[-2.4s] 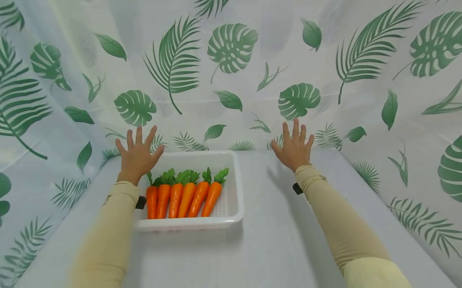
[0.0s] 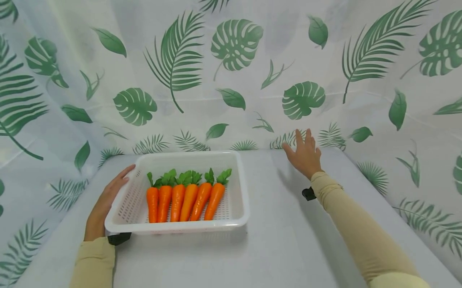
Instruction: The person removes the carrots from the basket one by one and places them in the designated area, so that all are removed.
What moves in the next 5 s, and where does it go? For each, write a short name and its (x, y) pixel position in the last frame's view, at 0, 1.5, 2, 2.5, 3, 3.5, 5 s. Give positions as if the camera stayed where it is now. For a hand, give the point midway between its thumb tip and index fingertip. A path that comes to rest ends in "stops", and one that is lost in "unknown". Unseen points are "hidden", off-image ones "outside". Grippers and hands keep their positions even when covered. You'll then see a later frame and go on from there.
right hand: (299, 136) (234, 138) (220, 155) (216, 170) (216, 178) stops

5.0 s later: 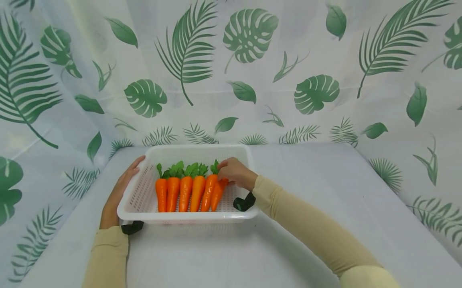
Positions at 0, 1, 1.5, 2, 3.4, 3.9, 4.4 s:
orange toy carrot: (218, 192) (214, 180) (227, 172) (245, 171) (274, 180) (271, 187) (270, 188)
right hand: (225, 173) (221, 165) (234, 155) (251, 154) (277, 166) (274, 172) (274, 174)

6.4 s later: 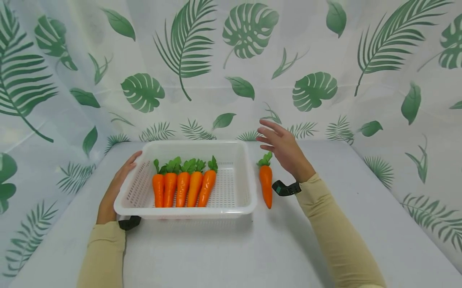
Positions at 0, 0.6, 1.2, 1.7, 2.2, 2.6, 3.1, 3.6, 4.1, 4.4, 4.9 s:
right hand: (268, 126) (239, 130) (226, 146) (218, 157) (216, 166) (215, 170) (212, 171) (213, 175) (212, 176) (213, 177) (214, 180)

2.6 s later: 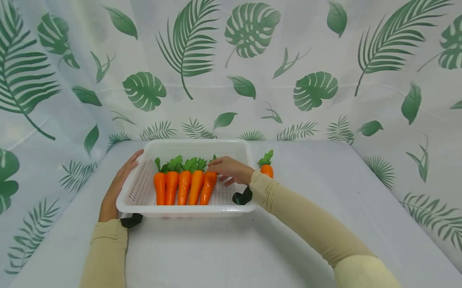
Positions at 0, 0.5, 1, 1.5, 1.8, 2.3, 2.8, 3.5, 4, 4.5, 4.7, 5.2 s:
orange toy carrot: (209, 186) (210, 187) (210, 188) (211, 188) (212, 188) (211, 188) (212, 188) (210, 178) (218, 169) (237, 166) (243, 165) (263, 166)
right hand: (216, 169) (213, 170) (214, 174) (213, 175) (214, 175) (216, 179) (215, 176) (215, 165) (222, 154) (241, 150) (247, 150) (268, 150)

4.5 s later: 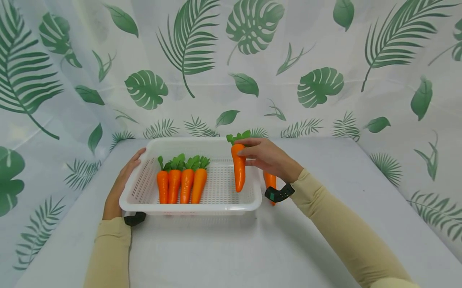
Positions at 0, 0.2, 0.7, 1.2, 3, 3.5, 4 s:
orange toy carrot: (239, 165) (245, 164) (266, 164) (283, 170) (283, 179) (282, 174) (282, 174)
right hand: (244, 149) (250, 148) (270, 148) (289, 153) (288, 166) (290, 163) (300, 149)

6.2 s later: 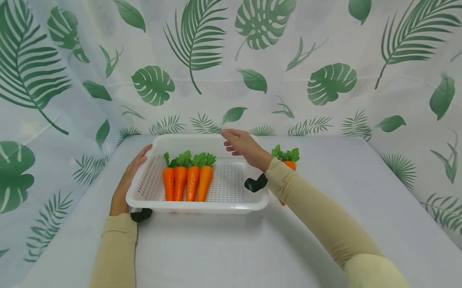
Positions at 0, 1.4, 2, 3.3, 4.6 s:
right hand: (229, 133) (218, 155) (217, 163) (208, 169) (206, 161)

